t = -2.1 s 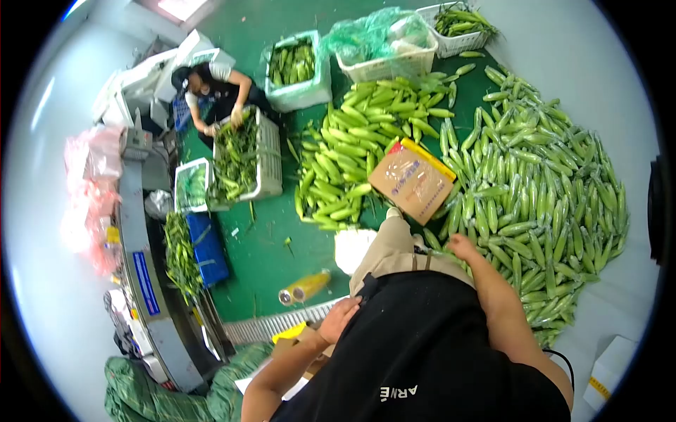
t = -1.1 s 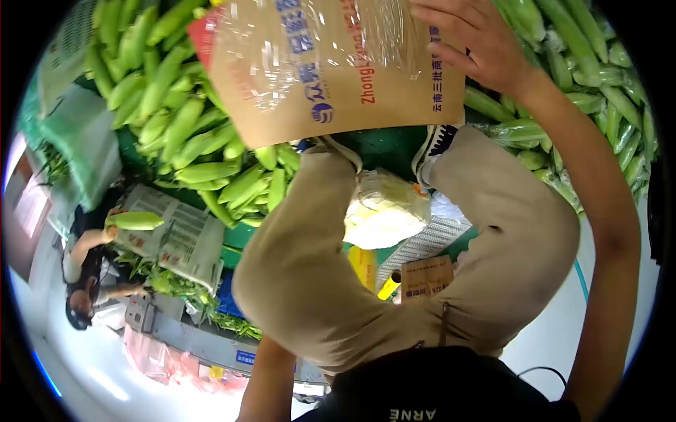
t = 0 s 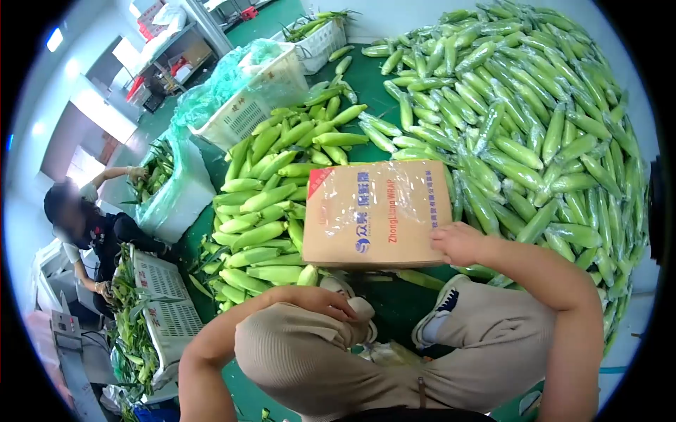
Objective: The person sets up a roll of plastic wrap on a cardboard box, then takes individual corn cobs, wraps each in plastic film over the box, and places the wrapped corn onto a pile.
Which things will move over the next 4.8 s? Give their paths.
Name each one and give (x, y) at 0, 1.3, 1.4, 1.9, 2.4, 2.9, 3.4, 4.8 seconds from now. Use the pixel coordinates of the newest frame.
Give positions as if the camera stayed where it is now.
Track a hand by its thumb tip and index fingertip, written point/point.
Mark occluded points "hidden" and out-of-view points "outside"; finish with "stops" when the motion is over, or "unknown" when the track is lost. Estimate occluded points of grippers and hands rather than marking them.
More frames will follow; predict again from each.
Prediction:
brown cardboard box: (377, 213) (376, 215) (378, 217) (391, 222) stops
yellow roll of plastic wrap: (374, 162) (374, 162) (374, 162) (374, 163) (380, 178) (345, 92) (474, 54) (385, 294)
left hand: (345, 321)/(354, 320) (333, 304)/(341, 293) (333, 310)/(341, 301) (313, 177)/(312, 173) (331, 170)/(326, 168) (270, 100)/(272, 100) outside (429, 308)/(433, 295)
right hand: (444, 260)/(436, 249) (423, 266)/(420, 253) (422, 270)/(420, 255) (412, 158)/(420, 149) (423, 158)/(428, 160) (445, 57)/(442, 63) outside/(423, 11) (326, 252)/(327, 248)

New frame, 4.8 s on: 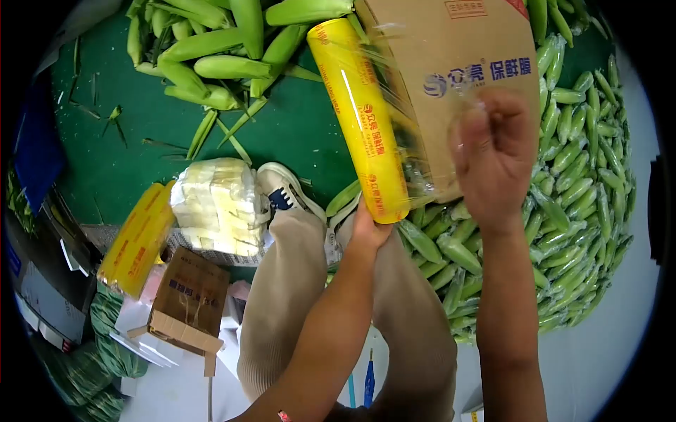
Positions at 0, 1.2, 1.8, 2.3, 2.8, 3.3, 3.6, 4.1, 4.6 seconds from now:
tape-covered foam block: (219, 207) (228, 220) (187, 375) hidden hidden hidden hidden hidden hidden
left hand: (367, 186)/(383, 180) (203, 222)/(185, 183) (194, 400)/(155, 389) unknown
right hand: (463, 109)/(470, 104) (334, 271)/(331, 245) (450, 404)/(459, 384) (518, 373)/(519, 364) (601, 307)/(594, 298) unknown

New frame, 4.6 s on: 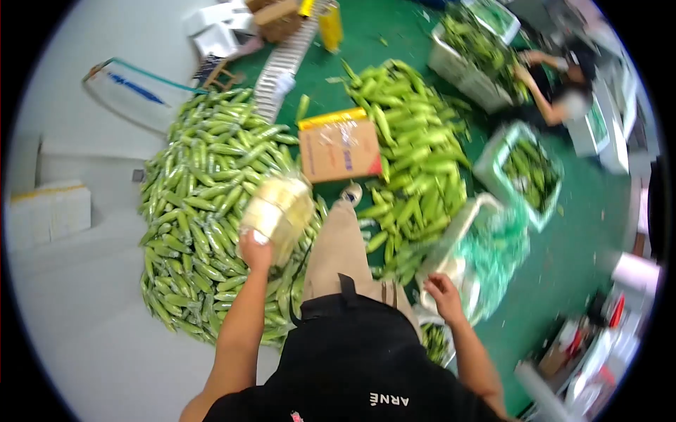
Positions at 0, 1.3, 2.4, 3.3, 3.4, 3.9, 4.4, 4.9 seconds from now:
tape-covered foam block: (278, 216) (363, 177) (365, 175) (360, 249) (363, 246) (370, 236) (370, 222) (360, 216)
green corn cob in husk: hidden hidden hidden hidden hidden (418, 253) (419, 240) (408, 189)
film-wrapped corn cob: hidden (359, 227) (360, 246) hidden hidden hidden hidden hidden
green corn cob in husk: hidden (380, 240) (380, 240) (373, 207) (372, 208) (381, 212) hidden hidden
left hand: (268, 240)/(255, 231) (349, 183)/(342, 180) (349, 192)/(341, 185) (350, 255)/(350, 245) (349, 253)/(352, 243) (351, 232)/(353, 224) (353, 221)/(352, 212) (283, 236)/(285, 232)
right hand: (428, 285)/(428, 277) (358, 243)/(353, 233) (357, 239)/(364, 249) (375, 211)/(374, 207) (377, 210)/(376, 207) (421, 259)/(427, 252) (414, 251)/(424, 249) (403, 199)/(415, 197)

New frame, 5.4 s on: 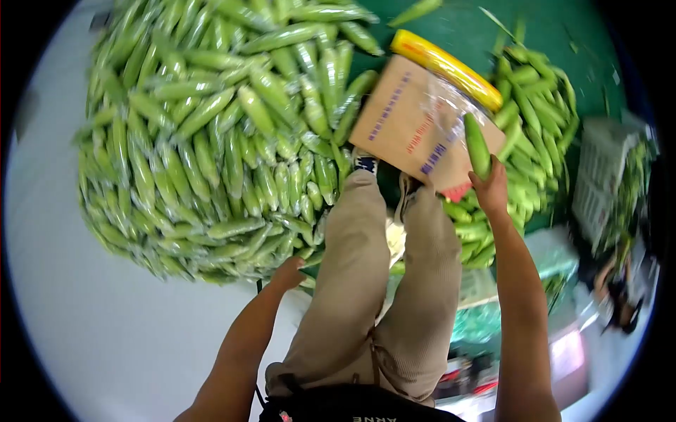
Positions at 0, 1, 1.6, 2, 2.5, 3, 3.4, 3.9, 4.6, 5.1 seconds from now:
tape-covered foam block: (395, 241) (358, 229) (354, 241) (361, 235) (358, 240) (356, 239) (358, 238) (358, 235) (368, 229) hidden
green corn cob in husk: (476, 146) (448, 80) (458, 88) (458, 84) (457, 80) (457, 86) (456, 88) (458, 87) (458, 88) (423, 100)
left hand: (305, 278)/(302, 262) (354, 240)/(357, 255) (330, 256)/(329, 263) (370, 240)/(371, 245) (369, 227)/(375, 230) (362, 236)/(369, 240) (351, 261)/(359, 262) (364, 246)/(374, 257) (379, 241)/(372, 252) (337, 214)/(330, 216)
right hand: (472, 173)/(493, 154) (452, 109)/(463, 89) (458, 115)/(475, 94) (461, 116)/(477, 95) (461, 117)/(477, 96) (460, 117)/(475, 96) (464, 120)/(480, 99) (461, 116)/(475, 95) (458, 115)/(472, 92) (432, 129)/(433, 101)

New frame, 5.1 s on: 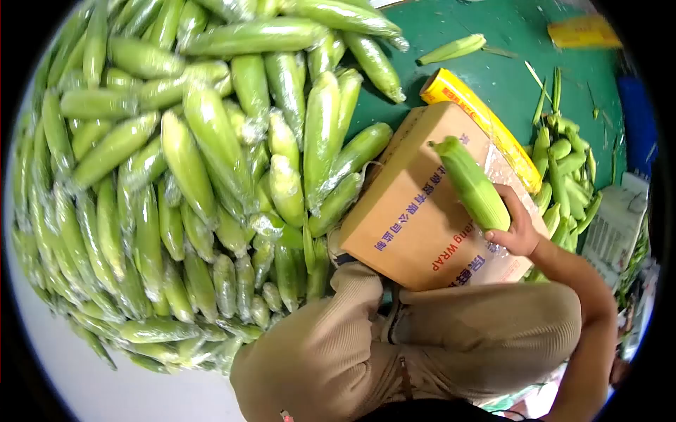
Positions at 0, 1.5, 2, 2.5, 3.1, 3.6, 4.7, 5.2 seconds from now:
brown cardboard box: (433, 206) (433, 206) (433, 206) (464, 218) stops
green corn cob in husk: (472, 185) outside (535, 343) (460, 279) (457, 289) (476, 282) stops
left hand: (303, 328)/(292, 326) (361, 374)/(364, 365) (349, 363)/(355, 355) (437, 226)/(463, 207) (428, 229)/(451, 216) (471, 203)/(496, 190) (479, 219)/(490, 208) (463, 225)/(470, 206)
right hand: (485, 238)/(487, 188) outside (511, 366)/(539, 358) (461, 297)/(488, 289) (454, 309)/(480, 300) (507, 273)/(532, 255) (506, 292)/(511, 288) (498, 291)/(505, 288)

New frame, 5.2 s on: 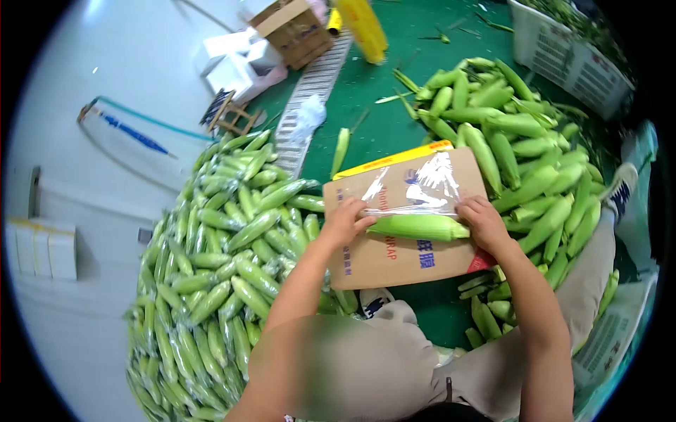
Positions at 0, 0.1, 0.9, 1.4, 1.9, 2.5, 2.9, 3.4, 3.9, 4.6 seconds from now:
green corn cob in husk: (417, 227) (417, 227) (417, 227) (417, 227) (417, 227) (409, 271) (379, 264) (383, 233) (384, 234) (382, 217)
left hand: (369, 222)/(362, 212) (368, 226)/(362, 215) (350, 257)/(348, 255) (352, 276)/(344, 275) (364, 270)/(363, 255) (366, 268)/(368, 249) (369, 275)/(372, 267) (402, 245)/(399, 215) (399, 247)/(399, 218) (364, 245)/(356, 236)
right hand: (463, 222)/(462, 214) (461, 223)/(459, 217) (462, 255)/(459, 249) (461, 273)/(456, 266) (456, 266)/(454, 251) (436, 306)/(440, 280) (432, 278)/(422, 247) (438, 254)/(430, 220) (432, 234)/(427, 222) (408, 239)/(407, 208)

